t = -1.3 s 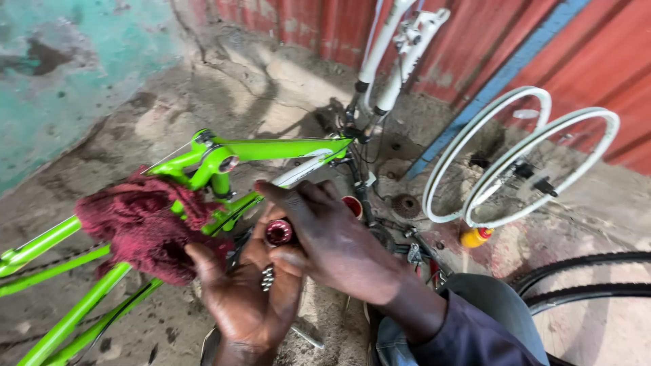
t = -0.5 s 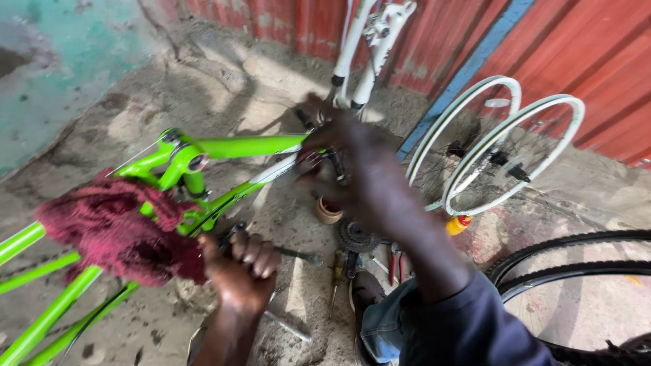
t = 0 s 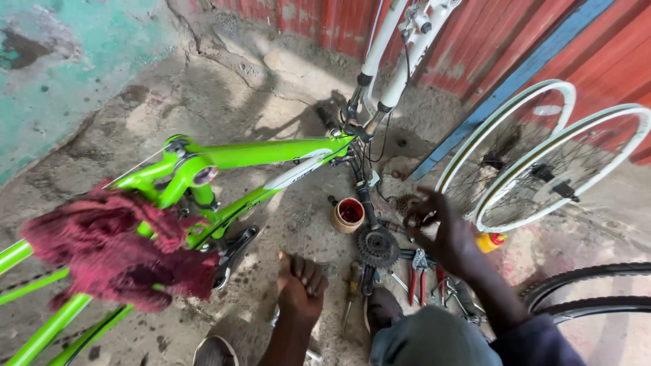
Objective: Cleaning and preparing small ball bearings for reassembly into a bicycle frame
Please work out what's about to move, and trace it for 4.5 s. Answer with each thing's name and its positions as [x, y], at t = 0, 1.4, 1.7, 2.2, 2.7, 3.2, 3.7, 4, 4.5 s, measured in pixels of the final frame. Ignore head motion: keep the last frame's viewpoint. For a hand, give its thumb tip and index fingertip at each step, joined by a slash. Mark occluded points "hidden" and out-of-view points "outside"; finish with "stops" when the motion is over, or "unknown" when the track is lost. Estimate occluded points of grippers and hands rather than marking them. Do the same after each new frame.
greased bearing cup: [421, 217] [378, 243] [375, 242] [375, 242] [375, 242] [375, 242] [375, 242] [375, 242] hidden
metal bearing retainer ring: hidden hidden hidden hidden hidden [395, 214] [354, 218] [237, 228] [255, 194]
left hand: [278, 253]/[295, 277] [336, 268]/[339, 284] [341, 233]/[359, 240] [342, 246]/[349, 260] [321, 269]/[328, 278] [332, 242]/[346, 235] [255, 189]/[267, 192] [207, 217]/[236, 224] [251, 223]/[253, 212]
right hand: [409, 232]/[421, 187] [384, 235]/[400, 220] [389, 252]/[403, 235] [403, 203]/[426, 192] [428, 191]/[424, 185] [381, 214]/[405, 186] [368, 233]/[351, 139] [229, 245]/[228, 127] [253, 198]/[272, 138]

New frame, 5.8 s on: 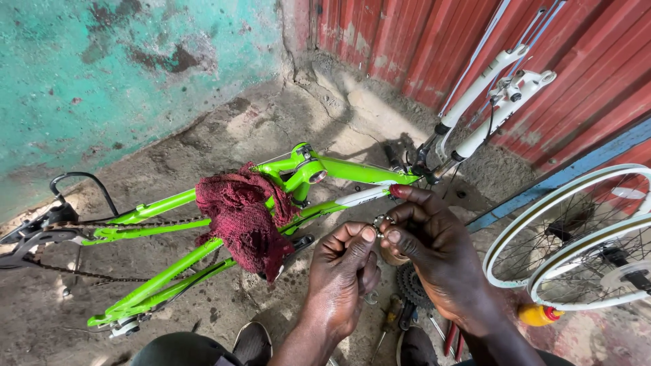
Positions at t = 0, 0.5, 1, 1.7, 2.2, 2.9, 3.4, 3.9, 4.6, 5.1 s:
metal bearing retainer ring: [382, 227] [386, 242] [379, 246] [371, 243] [376, 236] stops
left hand: [369, 233]/[373, 238] [382, 237]/[392, 260] [373, 236]/[384, 266] [359, 231]/[371, 261] [355, 233]/[361, 257] [371, 248]/[376, 238] [372, 248]/[375, 235] [373, 248]/[379, 235] [370, 248]/[375, 236] [368, 248]/[374, 235]
right hand: [390, 235]/[393, 191] [394, 234]/[384, 205] [383, 237]/[382, 205] [380, 237]/[397, 218] [386, 235]/[403, 202] [387, 229]/[401, 203] [389, 235]/[409, 202] [391, 226]/[395, 203] [388, 230]/[400, 201] [388, 231]/[406, 199]

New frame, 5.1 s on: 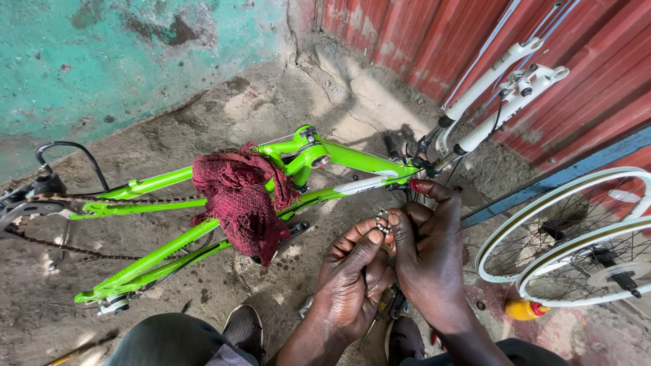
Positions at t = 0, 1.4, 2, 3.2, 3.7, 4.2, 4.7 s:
metal bearing retainer ring: [384, 222] [384, 225] [393, 223] [392, 230] [382, 234] [378, 234] [384, 233]
left hand: [374, 238]/[380, 224] [370, 233]/[377, 226] [387, 237]/[387, 230] [380, 225]/[386, 251] [371, 220]/[379, 248] [368, 219]/[376, 248] [373, 222]/[380, 253]
right hand: [395, 221]/[416, 189] [393, 220]/[405, 193] [401, 219]/[404, 190] [398, 220]/[398, 194] [388, 224]/[391, 197] stops

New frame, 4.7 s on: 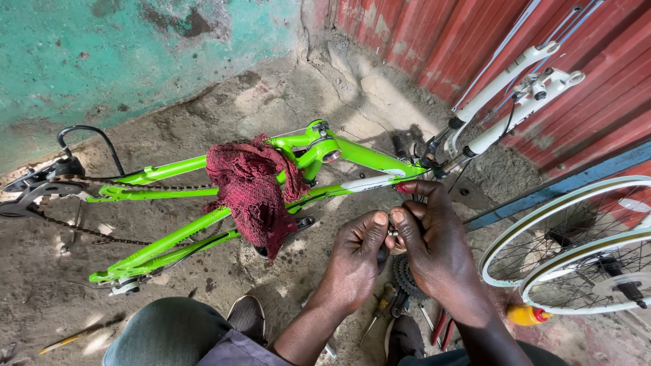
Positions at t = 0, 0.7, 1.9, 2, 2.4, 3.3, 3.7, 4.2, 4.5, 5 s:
loose steel ball bearings: hidden hidden [368, 247] [377, 250] [422, 268] hidden hidden hidden [417, 286] hidden
metal bearing retainer ring: [393, 229] [390, 227] [450, 208] [480, 220] [608, 271] [497, 258] hidden hidden hidden hidden
left hand: [382, 217]/[387, 248] [377, 212]/[385, 249] [377, 223]/[387, 211] [388, 230]/[392, 215] [429, 245]/[443, 232] [436, 240]/[450, 251] [400, 254]/[409, 263] [400, 267]/[411, 266] [423, 281]/[417, 274] [451, 287]/[447, 290]
right hand: [398, 217]/[399, 190] [396, 216]/[399, 190] [458, 181]/[477, 155] [489, 175]/[508, 147] [640, 262]/outside [508, 260]/[530, 231] [467, 263]/[484, 251] [452, 236]/[469, 227] [472, 277]/[489, 276] [520, 297]/[560, 320]

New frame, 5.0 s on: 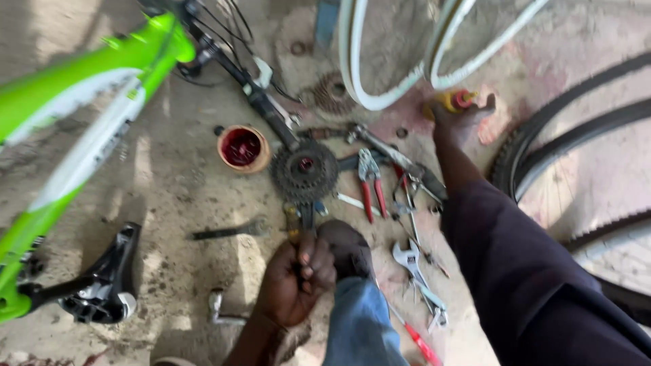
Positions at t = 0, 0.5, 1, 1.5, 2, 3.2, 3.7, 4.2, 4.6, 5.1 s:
yellow oil bottle with red cap: [449, 104] [469, 326] outside outside [552, 314] hidden hidden hidden hidden hidden
left hand: [305, 246]/[299, 261] [429, 334]/outside outside outside outside unknown
right hand: [435, 101]/[491, 94] [431, 338]/[573, 324] outside [437, 293]/[467, 284] [439, 363]/[456, 351] [357, 237]/[349, 237] unknown

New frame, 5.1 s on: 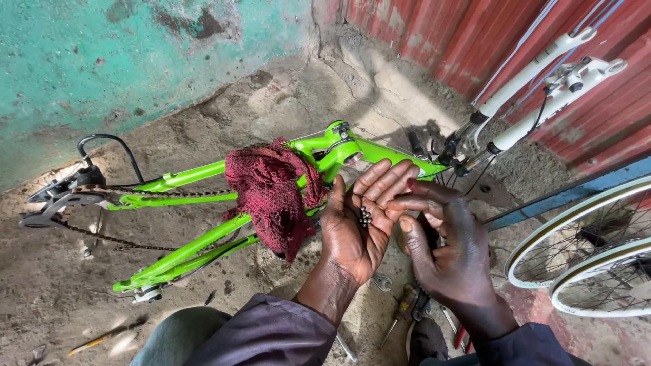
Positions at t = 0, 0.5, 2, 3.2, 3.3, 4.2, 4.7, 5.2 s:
loose steel ball bearings: [365, 217] hidden hidden [380, 230] [378, 227] [395, 234] [398, 243] [397, 240]
round tan jar lid: hidden hidden outside [416, 189] [390, 208] [429, 192] [436, 180] [435, 175]
left hand: [335, 173]/[384, 163] [489, 220]/[470, 242] outside [347, 193]/[382, 190] [366, 187]/[387, 173] [320, 196]/[415, 169] [330, 201]/[414, 182] [319, 200]/[413, 172]
right hand: [403, 224]/[418, 190] outside outside [452, 207]/[484, 180] [419, 234]/[432, 221] [479, 210]/[467, 186] [475, 199]/[492, 175] [484, 272]/[479, 210]

